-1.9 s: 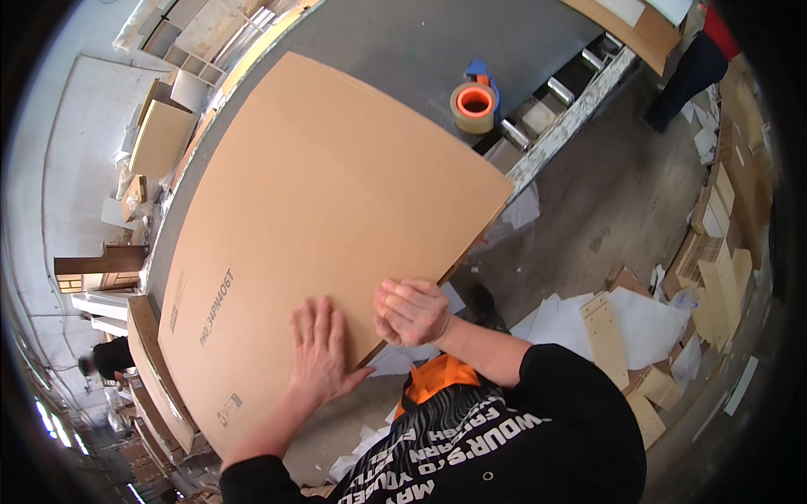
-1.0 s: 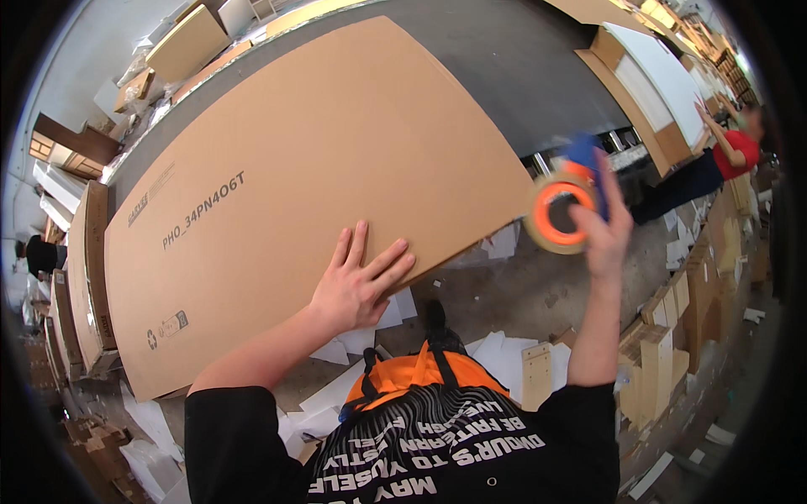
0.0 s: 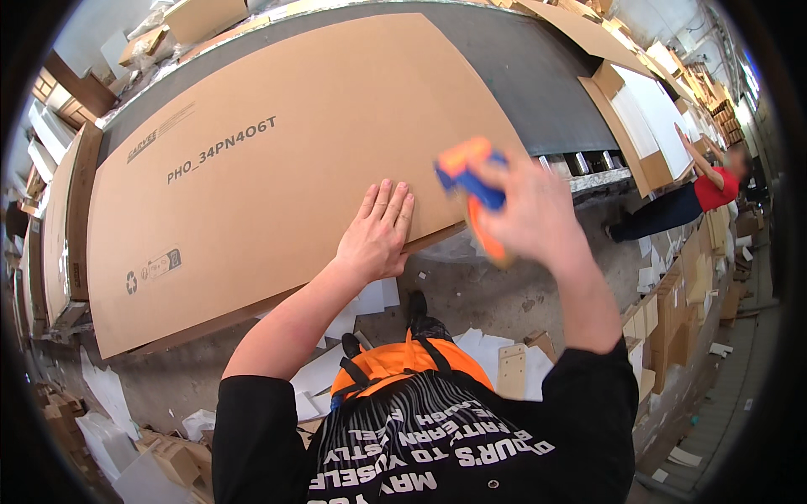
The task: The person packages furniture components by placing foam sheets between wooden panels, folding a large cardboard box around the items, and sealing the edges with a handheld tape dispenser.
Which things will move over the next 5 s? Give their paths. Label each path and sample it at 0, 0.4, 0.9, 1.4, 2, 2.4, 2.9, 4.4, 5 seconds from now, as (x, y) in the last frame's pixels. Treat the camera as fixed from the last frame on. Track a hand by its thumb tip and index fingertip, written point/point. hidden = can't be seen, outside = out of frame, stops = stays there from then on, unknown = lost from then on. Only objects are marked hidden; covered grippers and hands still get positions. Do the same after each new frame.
large flat cardboard box: (296, 170) (312, 170) (312, 172) (243, 197) (212, 207) (182, 226) (131, 239) (126, 238) (146, 234)
blue and orange tape dispenser: (479, 195) (483, 261) (463, 292) (291, 214) (312, 337) (269, 271) (187, 254) (172, 248) (172, 248)
left hand: (402, 251)/(411, 196) (407, 253)/(417, 201) (266, 314)/(264, 258) (283, 297)/(288, 264) (270, 299)/(266, 265) (181, 334)/(157, 303) (162, 325)/(154, 315) (138, 338)/(141, 339) (168, 328)/(155, 292)
right hand: (488, 205)/(476, 178) (484, 270)/(487, 258) (466, 307)/(462, 280) (307, 217)/(312, 182) (323, 339)/(322, 319) (309, 276)/(306, 220) (209, 217)/(196, 175) (168, 327)/(153, 280) (170, 318)/(165, 302)

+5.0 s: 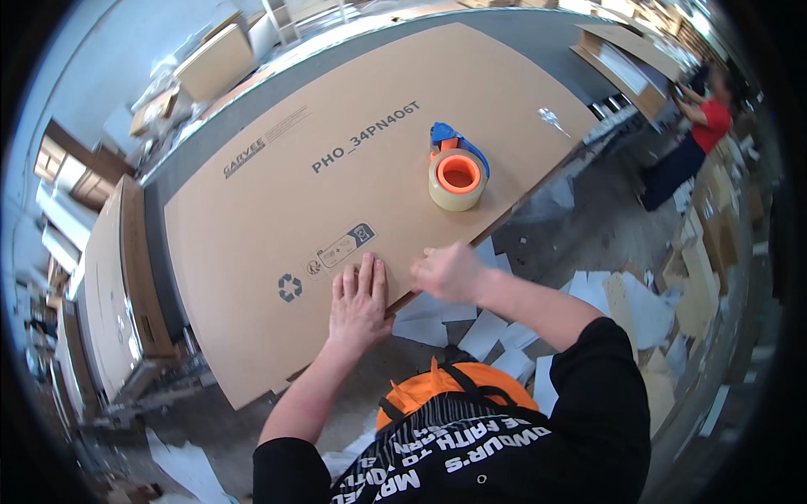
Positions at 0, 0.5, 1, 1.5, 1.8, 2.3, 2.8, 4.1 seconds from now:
large flat cardboard box: (366, 189) (350, 206) (344, 221) (339, 215) (318, 232) (332, 236) (349, 206) (312, 243)
blue and orange tape dispenser: (456, 170) (445, 177) (450, 281) (423, 346) (295, 322) (375, 353) (440, 344) (401, 301)
left hand: (388, 312)/(378, 262) (386, 312)/(376, 262) (385, 308)/(382, 264) (343, 344)/(311, 305) (321, 356)/(282, 327) (322, 354)/(286, 322) (407, 262)/(368, 223) (255, 387)/(265, 386)
right hand: (427, 270)/(418, 252) (450, 173)/(439, 146) (457, 288)/(458, 266) (427, 351)/(425, 334) (308, 354)/(303, 326) (351, 382)/(355, 370) (453, 359)/(440, 338) (438, 291)/(401, 300)

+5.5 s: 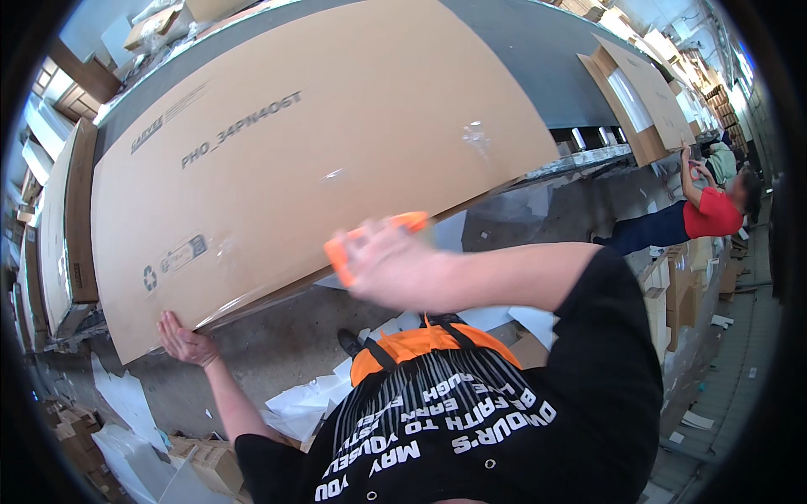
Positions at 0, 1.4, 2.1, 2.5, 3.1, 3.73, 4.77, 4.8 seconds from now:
large flat cardboard box: (303, 164) (267, 186) (151, 219) (211, 157) (253, 152) (265, 172) (201, 253) (203, 248)
blue and orange tape dispenser: (372, 246) (510, 222) (444, 199) (225, 276) (208, 168) stops
left hand: (177, 327)/(166, 311) (381, 234)/(359, 183) (177, 322)/(144, 298) (119, 239)/(106, 208) (210, 230)/(190, 216) (194, 241)/(179, 227) (197, 399)/(185, 388) (197, 402)/(186, 389)
right hand: (391, 278)/(377, 269) (523, 219)/(508, 170) (483, 208)/(476, 182) (272, 266)/(292, 227) (368, 95)/(402, 70) (389, 60)/(414, 50) (409, 293)/(436, 268) (412, 295)/(437, 269)

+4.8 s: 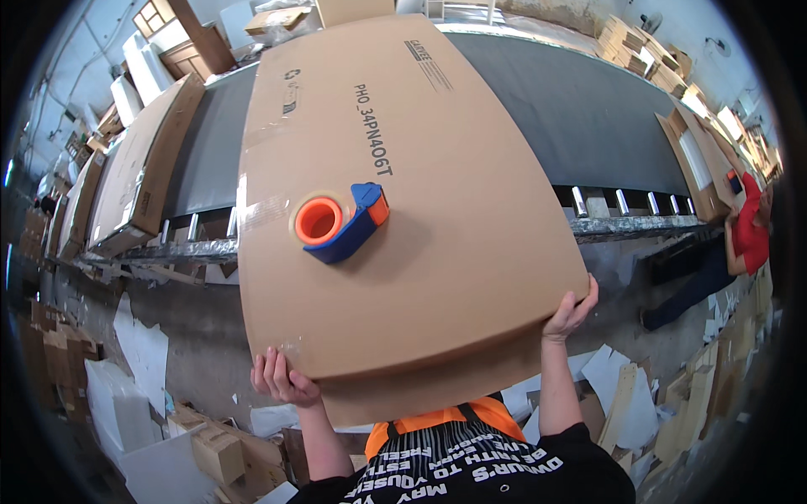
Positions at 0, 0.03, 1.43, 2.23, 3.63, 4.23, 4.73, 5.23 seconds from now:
large flat cardboard box: (397, 202) (400, 199) (386, 140) (316, 155) (324, 157) (263, 164) (271, 167) (280, 153)
blue and orange tape dispenser: (338, 224) (338, 224) (338, 224) (423, 180) (444, 374) (245, 276) (287, 341) (326, 252)
left hand: (292, 372)/(279, 355) (292, 375)/(279, 357) (404, 283)/(416, 221) (429, 272)/(438, 220) (281, 284)/(283, 222) (233, 290)/(214, 238) (226, 292)/(243, 253) (266, 279)/(280, 231)
right hand: (571, 295)/(592, 277) (572, 298)/(591, 279) (528, 223)/(506, 219) (413, 170)/(433, 136) (434, 380)/(449, 366) (216, 273)/(229, 267) (269, 344)/(279, 332) (301, 248)/(321, 242)

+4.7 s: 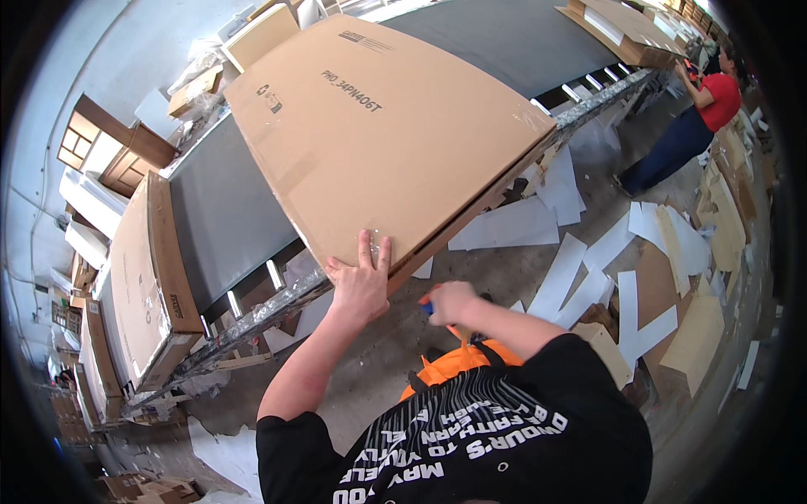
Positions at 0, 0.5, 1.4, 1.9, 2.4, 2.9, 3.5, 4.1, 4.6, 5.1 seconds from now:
large flat cardboard box: (378, 145) (377, 130) (393, 126) (415, 108) (371, 161) (326, 192) (324, 220) (307, 202) (314, 197) (349, 180)
blue and orange tape dispenser: (439, 315) (469, 181) (563, 143) (491, 217) (382, 311) (289, 360) (338, 348) (366, 358) (264, 326) (447, 346)
left hand: (382, 290)/(383, 239) (420, 249)/(412, 198) (433, 243)/(433, 181) (515, 170)/(509, 169) (441, 230)/(449, 227) (325, 335)/(338, 327) (314, 337)/(348, 296) (317, 334)/(344, 299) (307, 339)/(335, 305) (422, 240)/(434, 223)
right hand: (443, 316)/(440, 302) (470, 179)/(475, 172) (572, 145)/(561, 147) (496, 218)/(495, 195) (390, 317)/(407, 283) (287, 364)/(300, 341) (339, 358)/(353, 332) (363, 362)/(378, 335) (267, 338)/(267, 317) (445, 354)/(463, 329)

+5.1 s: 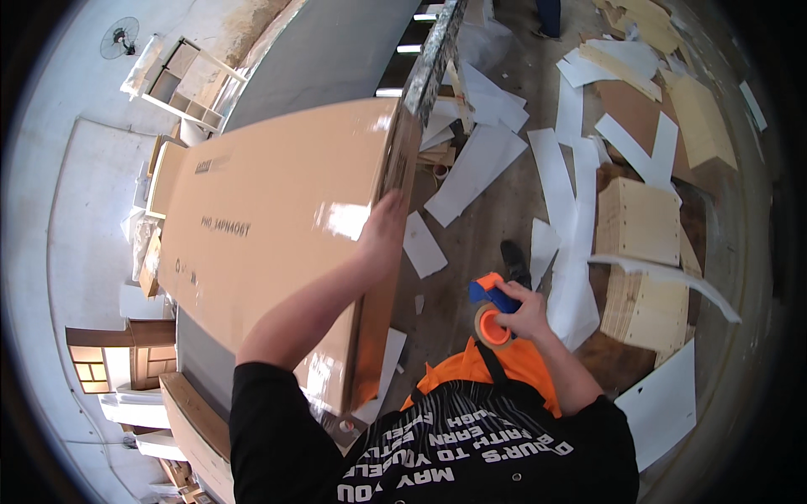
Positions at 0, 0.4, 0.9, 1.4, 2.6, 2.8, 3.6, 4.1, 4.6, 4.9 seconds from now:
large flat cardboard box: (290, 233) (304, 153) (295, 150) (285, 159) (238, 191) (242, 192) (236, 217) (224, 213) (221, 213) (241, 238)
blue and orange tape dispenser: (494, 310) (437, 142) (433, 230) (446, 200) (262, 84) (240, 161) (252, 221) (252, 221) (228, 155) (213, 183)
left hand: (396, 235)/(395, 212) (419, 135)/(390, 107) (400, 130)/(397, 140) (363, 115)/(362, 114) (432, 197)/(393, 207) (394, 224)/(382, 226) (222, 366)/(229, 365) (265, 380)/(265, 381) (293, 364)/(283, 361) (212, 346)/(203, 359)
right hand: (497, 318)/(497, 283) (440, 132)/(418, 129) (455, 213)/(438, 221) (467, 194)/(432, 159) (271, 82)/(259, 83) (247, 154)/(244, 159) (359, 168)/(355, 155) (341, 84)/(331, 81) (240, 155)/(235, 136) (287, 230)/(274, 208)

